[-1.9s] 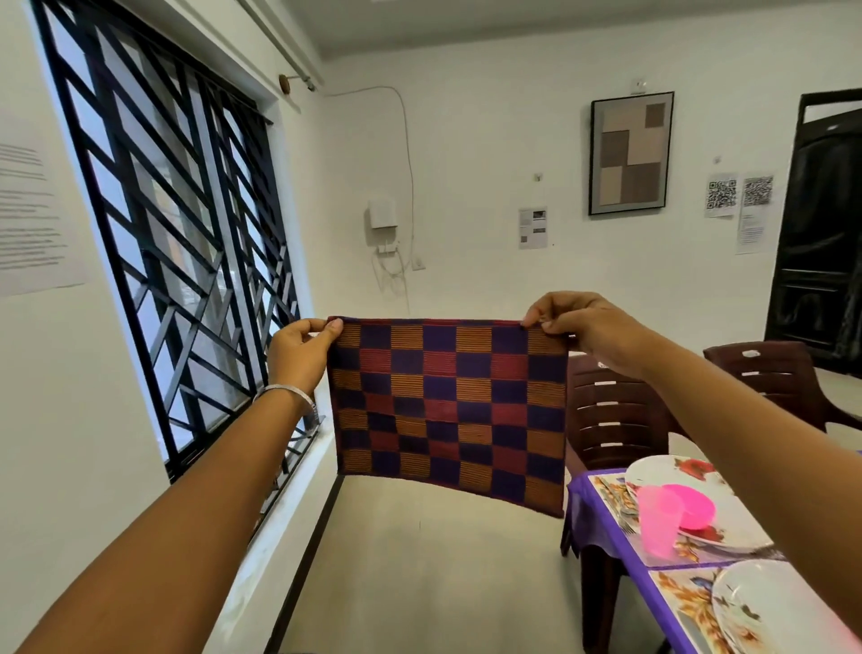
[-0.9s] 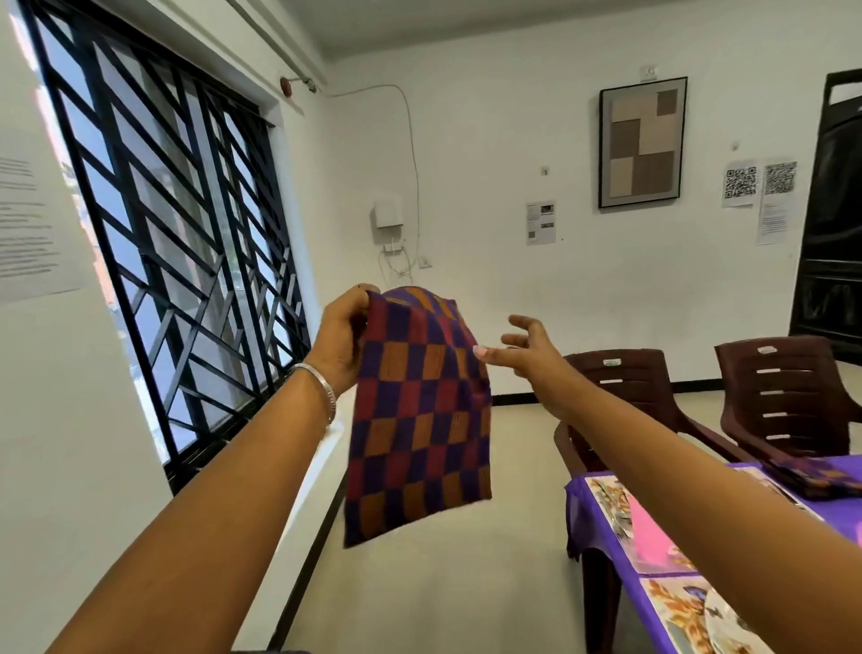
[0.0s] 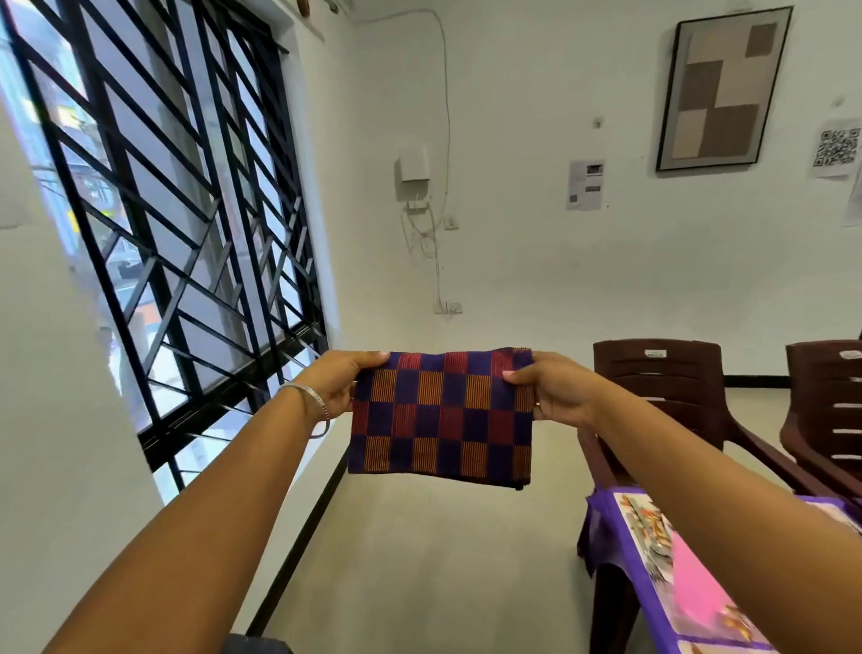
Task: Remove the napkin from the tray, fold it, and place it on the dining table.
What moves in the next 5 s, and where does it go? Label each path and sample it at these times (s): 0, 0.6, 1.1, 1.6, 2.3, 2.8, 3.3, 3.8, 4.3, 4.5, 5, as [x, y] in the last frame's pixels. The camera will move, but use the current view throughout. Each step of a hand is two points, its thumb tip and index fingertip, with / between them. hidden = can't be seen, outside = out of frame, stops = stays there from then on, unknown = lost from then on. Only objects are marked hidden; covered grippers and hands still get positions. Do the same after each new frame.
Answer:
checkered purple and orange napkin: [442, 415] [405, 279] [436, 267] [471, 273] [468, 278] [511, 294] [566, 284] [619, 269] [681, 276] [726, 277] [842, 284]
left hand: [388, 362]/[390, 365] [338, 253]/[350, 253] [382, 244]/[399, 238] [439, 252]/[440, 251] [463, 267]/[466, 267] [505, 285]/[510, 284] [560, 277]/[565, 276] [613, 266]/[613, 262] [680, 266]/[685, 275] [724, 268]/[731, 274] [835, 284]/[847, 282]
right hand: [504, 378]/[495, 367] [464, 254]/[446, 248] [484, 236]/[471, 240] [488, 240]/[476, 235] [477, 261]/[495, 262] [522, 285]/[521, 285] [577, 281]/[580, 276] [634, 268]/[629, 264] [698, 274]/[690, 269] [738, 275]/[745, 271] [844, 283]/[854, 284]

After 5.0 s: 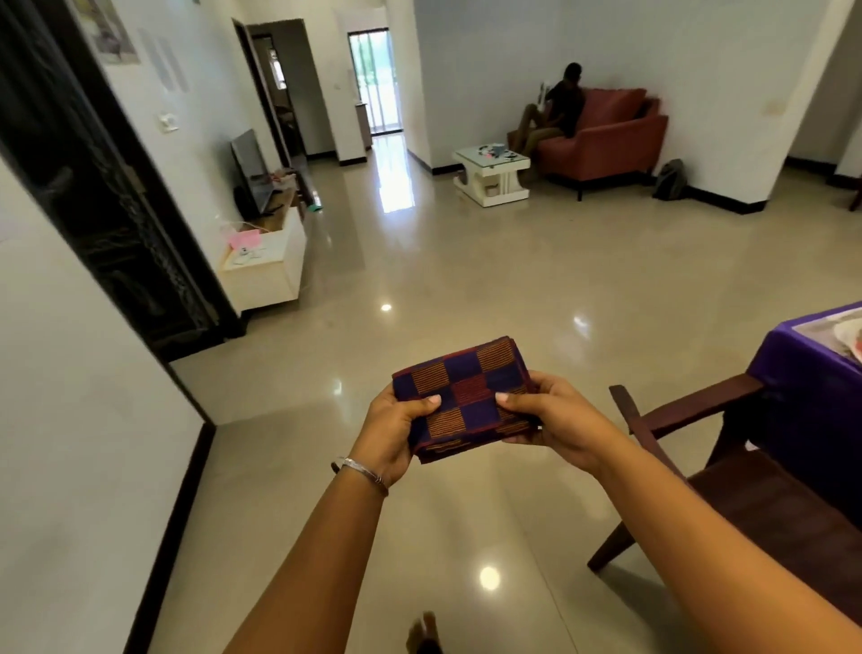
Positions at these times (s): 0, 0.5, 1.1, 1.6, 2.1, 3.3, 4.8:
checkered purple and orange napkin: [465, 398] [526, 273] [707, 272] outside outside outside outside
left hand: [440, 406]/[434, 382] [503, 270]/[502, 259] [660, 257]/[691, 257] [849, 327]/outside outside outside [803, 190]/[820, 184]
right hand: [496, 397]/[494, 383] [553, 262]/[563, 261] [753, 270]/[738, 259] outside outside outside [828, 192]/[850, 184]

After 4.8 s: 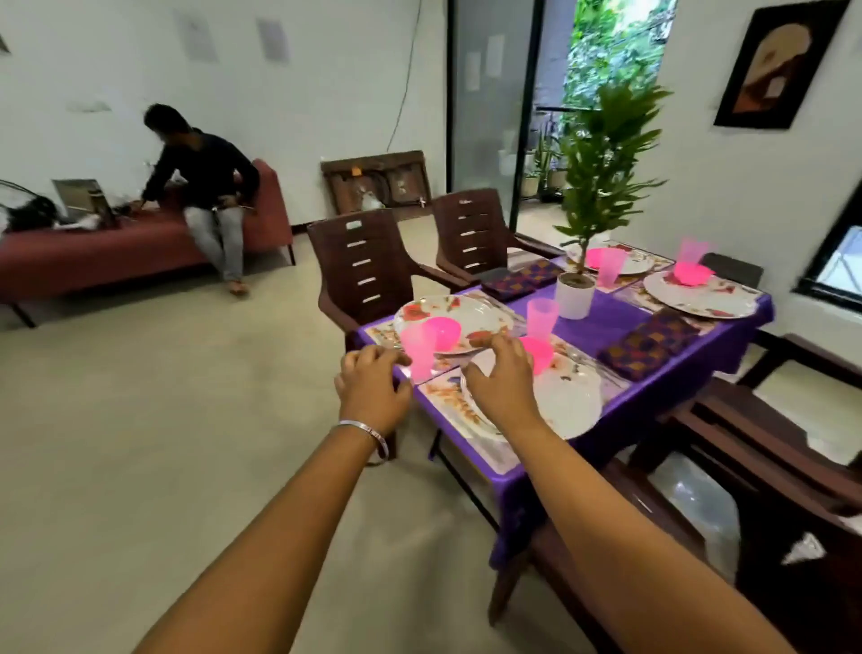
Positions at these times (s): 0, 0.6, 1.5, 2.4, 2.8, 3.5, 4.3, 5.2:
left hand: [406, 379]/[405, 360] [256, 278]/[259, 269] [318, 194]/[324, 186] [356, 174]/[361, 170] [382, 178]/[385, 174] [438, 178]/[440, 174] [491, 238]/[496, 245] [490, 264]/[491, 272]
right hand: [466, 365]/[469, 345] [306, 273]/[318, 262] [345, 195]/[355, 191] [372, 186]/[378, 184] [387, 189]/[392, 188] [436, 186]/[439, 184] [481, 242]/[484, 250] [470, 264]/[474, 272]

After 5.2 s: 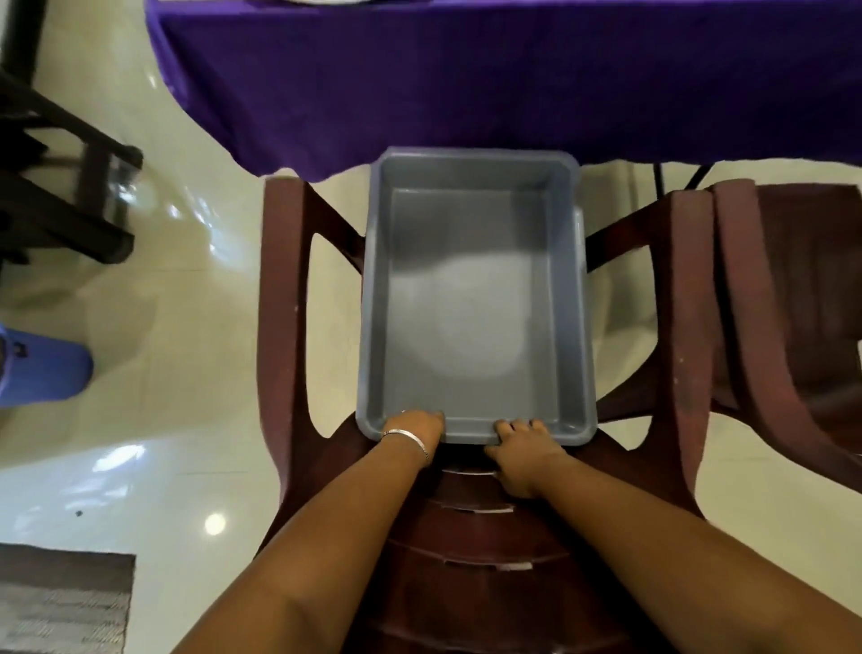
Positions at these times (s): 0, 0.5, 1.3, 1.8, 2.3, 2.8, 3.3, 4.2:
gray plastic tray: [475, 297] [505, 428] outside outside outside outside outside outside
left hand: [418, 443]/[429, 420] [435, 587]/[433, 492] unknown
right hand: [500, 469]/[489, 443] [610, 617]/[565, 499] unknown

